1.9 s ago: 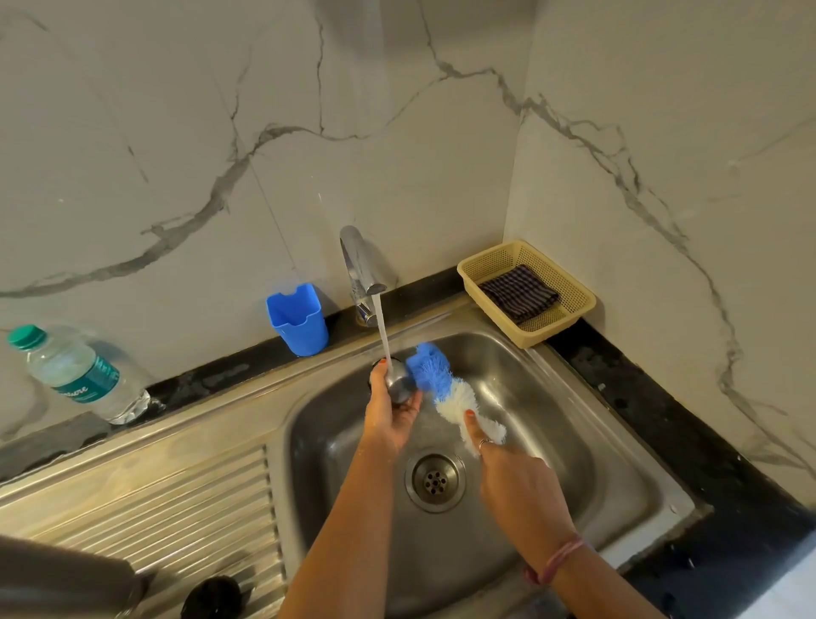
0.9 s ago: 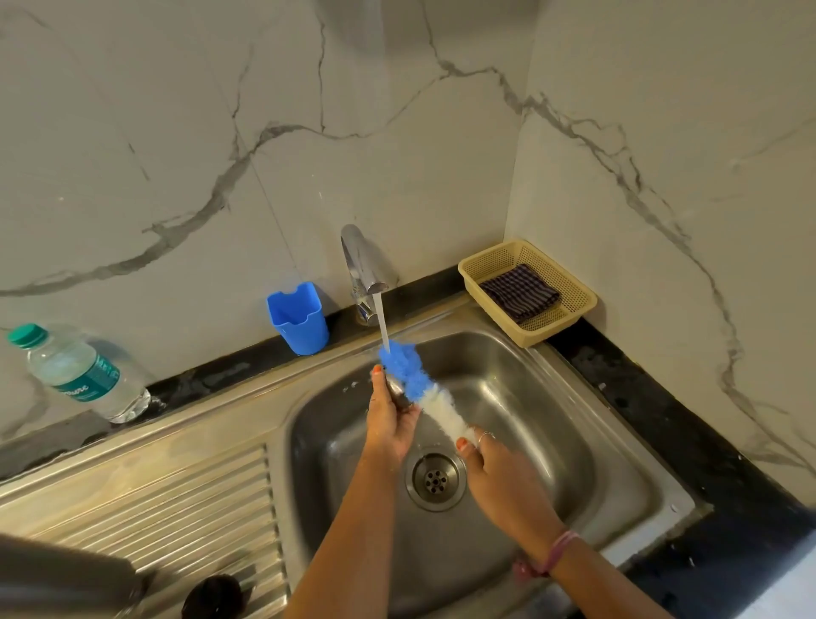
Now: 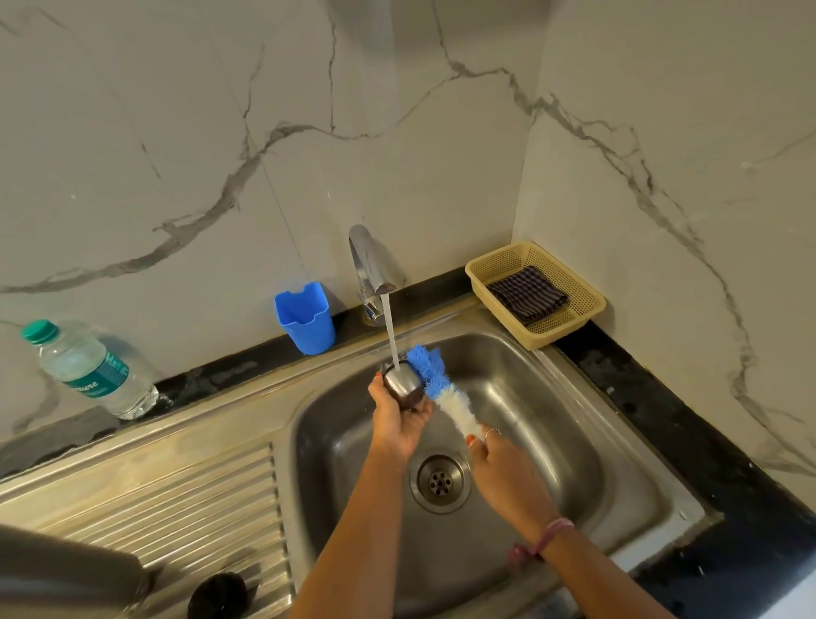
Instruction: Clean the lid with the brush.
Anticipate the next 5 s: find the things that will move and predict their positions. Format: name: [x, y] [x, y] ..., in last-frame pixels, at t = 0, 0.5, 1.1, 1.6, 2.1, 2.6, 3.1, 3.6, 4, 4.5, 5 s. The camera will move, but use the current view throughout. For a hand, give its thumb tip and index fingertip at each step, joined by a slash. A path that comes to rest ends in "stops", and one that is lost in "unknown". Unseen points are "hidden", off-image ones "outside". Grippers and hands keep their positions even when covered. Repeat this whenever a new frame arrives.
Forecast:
steel thermos lid: [403, 382] [404, 383] [401, 380] [395, 351] [401, 348] [398, 373] [403, 428] [380, 475] [347, 500] [233, 503] [215, 519]
blue and white bottle brush: [449, 400] [469, 429] [470, 422] [477, 409] [486, 412] [487, 415] [479, 426] [448, 442] [422, 448] [399, 454] [389, 465]
left hand: [387, 372]/[414, 375] [439, 397]/[403, 370] [424, 406]/[392, 359] [404, 379]/[359, 313] [407, 376]/[373, 301] [413, 397]/[390, 357] [421, 453]/[393, 398] [396, 492]/[374, 435] [373, 511]/[345, 451] [264, 502]/[219, 462] [250, 513]/[207, 479]
right hand: [473, 431]/[470, 420] [489, 457]/[489, 448] [492, 452]/[491, 442] [496, 439]/[498, 432] [504, 443]/[510, 435] [507, 447]/[505, 444] [503, 456]/[498, 455] [476, 472]/[469, 468] [450, 478]/[447, 479] [424, 488]/[419, 482] [418, 506]/[422, 506]

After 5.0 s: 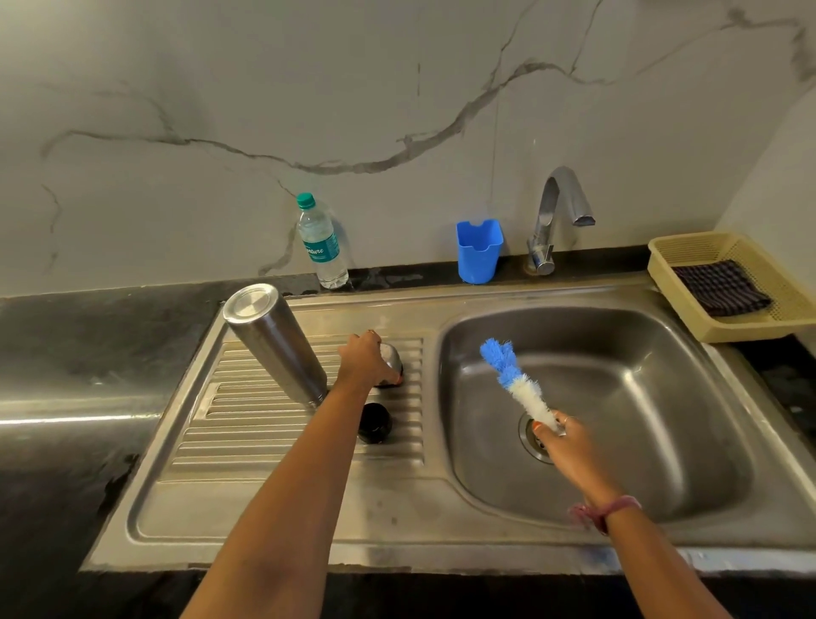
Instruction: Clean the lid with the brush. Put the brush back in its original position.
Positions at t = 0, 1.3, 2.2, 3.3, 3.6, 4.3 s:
blue and white bottle brush: [522, 387] [550, 395] [591, 355] [562, 344] [542, 319] [547, 246]
left hand: [402, 377]/[375, 343] [535, 380]/[535, 384] [499, 395]/[502, 390] [512, 319]/[511, 325] [486, 286]/[488, 288] [485, 267]/[497, 274]
right hand: [539, 428]/[540, 432] [619, 455]/[598, 456] [667, 442]/[660, 420] [642, 406]/[622, 406] [654, 362]/[632, 348] [625, 206]/[610, 202]

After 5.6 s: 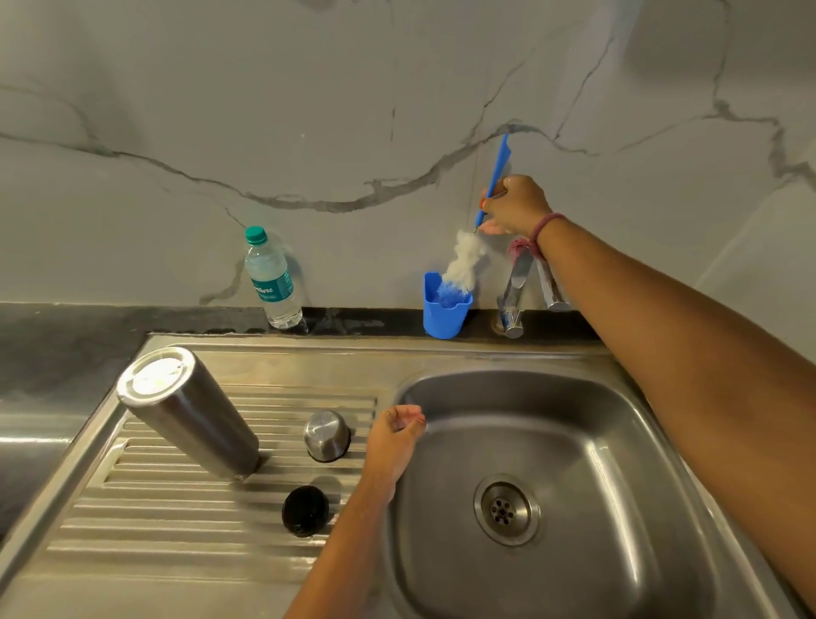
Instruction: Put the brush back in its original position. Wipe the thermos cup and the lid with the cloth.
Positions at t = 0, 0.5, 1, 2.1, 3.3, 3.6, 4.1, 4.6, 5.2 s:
steel thermos body: [191, 412] [191, 412] [191, 412] [191, 412] [202, 418] [203, 418] [269, 364] [473, 429] [552, 442]
left hand: [421, 422]/[420, 412] [419, 427]/[419, 418] [428, 490]/[433, 472] [374, 545]/[381, 515] [213, 412]/[128, 357] [209, 409]/[149, 365] [270, 363]/[209, 299] [454, 408]/[425, 391] [576, 424]/[526, 398]
right hand: [482, 207]/[486, 202] [492, 197]/[494, 190] [536, 275]/[530, 266] [420, 488]/[413, 480] [360, 490]/[354, 481] [367, 493]/[362, 482] [424, 497]/[420, 488] [600, 489]/[594, 478] [724, 377]/[713, 379]

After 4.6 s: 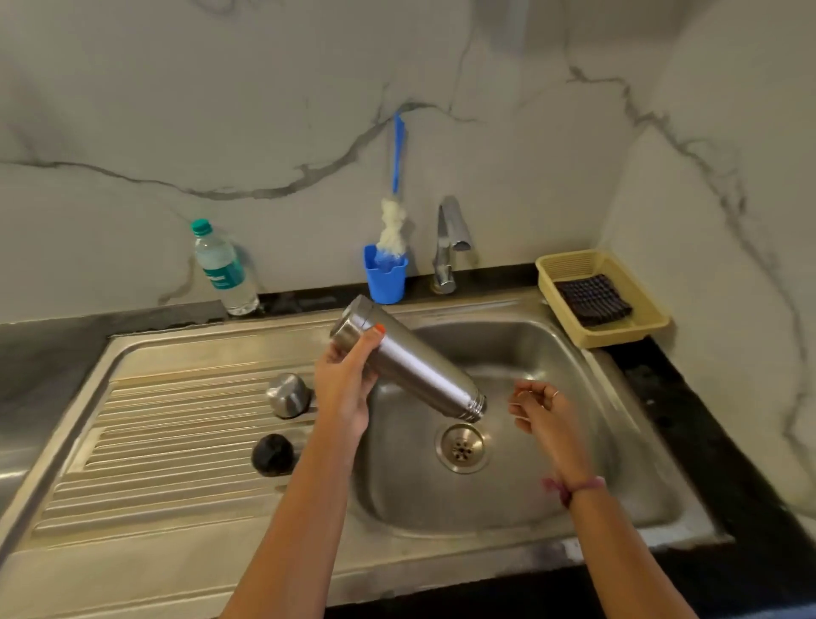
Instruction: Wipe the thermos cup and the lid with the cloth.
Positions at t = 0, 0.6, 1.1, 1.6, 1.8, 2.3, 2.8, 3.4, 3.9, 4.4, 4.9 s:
steel thermos body: [409, 360] [483, 366] [481, 367] [470, 373] [465, 379] [441, 388] [426, 406] [419, 417] [426, 412] [422, 400] [442, 401]
dark checkered cloth: [593, 300] [593, 300] [588, 291] [582, 283] [600, 255] [552, 317] [439, 315] [410, 346] [415, 340] [441, 335] [439, 320]
left hand: [382, 336]/[361, 330] [489, 340]/[453, 331] [492, 343]/[454, 334] [487, 352]/[440, 339] [480, 355]/[430, 340] [457, 370]/[423, 344] [461, 391]/[417, 347] [441, 386]/[418, 362] [449, 378]/[424, 352] [447, 372]/[426, 339] [442, 358]/[431, 336]
right hand: [520, 394]/[514, 386] [613, 293]/[608, 297] unknown

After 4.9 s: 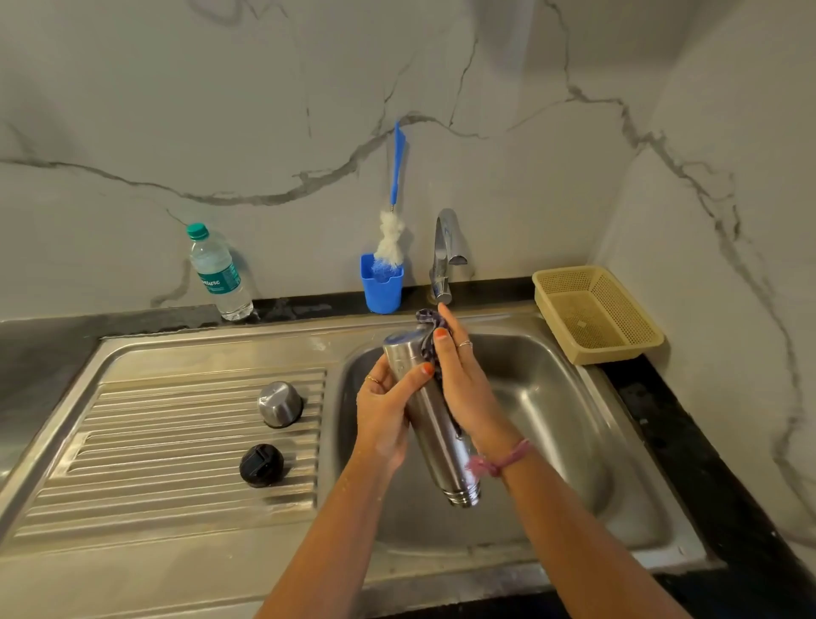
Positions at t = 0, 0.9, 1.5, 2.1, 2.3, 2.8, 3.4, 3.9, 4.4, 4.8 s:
steel thermos body: [432, 416] [436, 388] [446, 410] [444, 414] [431, 396] [416, 383] [426, 397] [428, 397] [406, 369] [401, 361]
dark checkered cloth: [432, 334] [456, 344] [428, 306] [437, 323] [435, 344] [468, 424] [440, 334] [451, 339] [426, 347] [416, 336]
left hand: [433, 373]/[423, 350] [431, 342]/[423, 332] [430, 346]/[431, 345] [417, 342]/[434, 345] [392, 330]/[410, 331] [381, 326]/[385, 339] [394, 336]/[421, 338] [418, 319]/[433, 324] [397, 301]/[391, 307] [403, 309]/[394, 317]
right hand: [437, 328]/[430, 306] [458, 357]/[460, 322] [439, 300]/[436, 279] [449, 314]/[444, 298] [430, 341]/[429, 305] [444, 436]/[461, 378] [425, 343]/[443, 300] [449, 340]/[463, 304] [434, 349]/[430, 314] [402, 337]/[420, 294]

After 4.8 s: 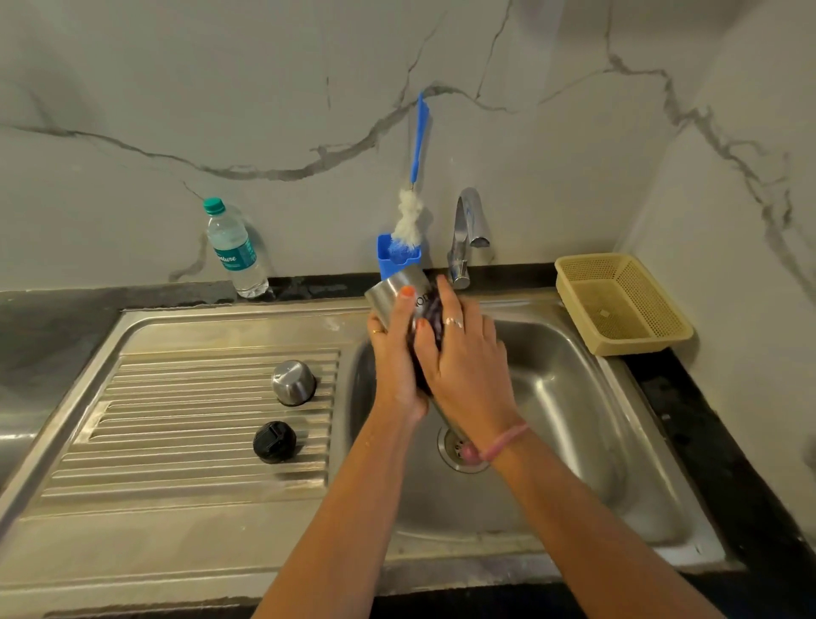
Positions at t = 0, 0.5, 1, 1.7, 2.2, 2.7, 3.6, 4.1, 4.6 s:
steel thermos body: [417, 345] [404, 343] [444, 404] [433, 392] [400, 347] [430, 378] [427, 370] [399, 346] [444, 384]
dark checkered cloth: [433, 319] [458, 391] [407, 269] [431, 292] [455, 385] [417, 257] [450, 297] [433, 350] [423, 278]
left hand: [421, 291]/[410, 299] [371, 291]/[385, 307] [406, 320]/[431, 315] [391, 314]/[431, 311] [366, 286]/[381, 294] [395, 299]/[420, 296] [399, 298]/[423, 305] [366, 297]/[392, 301] [447, 314]/[421, 317]
right hand: [419, 320]/[440, 276] [433, 423]/[445, 365] [400, 272]/[414, 232] [417, 293]/[439, 255] [445, 402]/[450, 348] [409, 259]/[427, 224] [433, 297]/[441, 269] [419, 359]/[432, 313] [435, 254]/[419, 267]

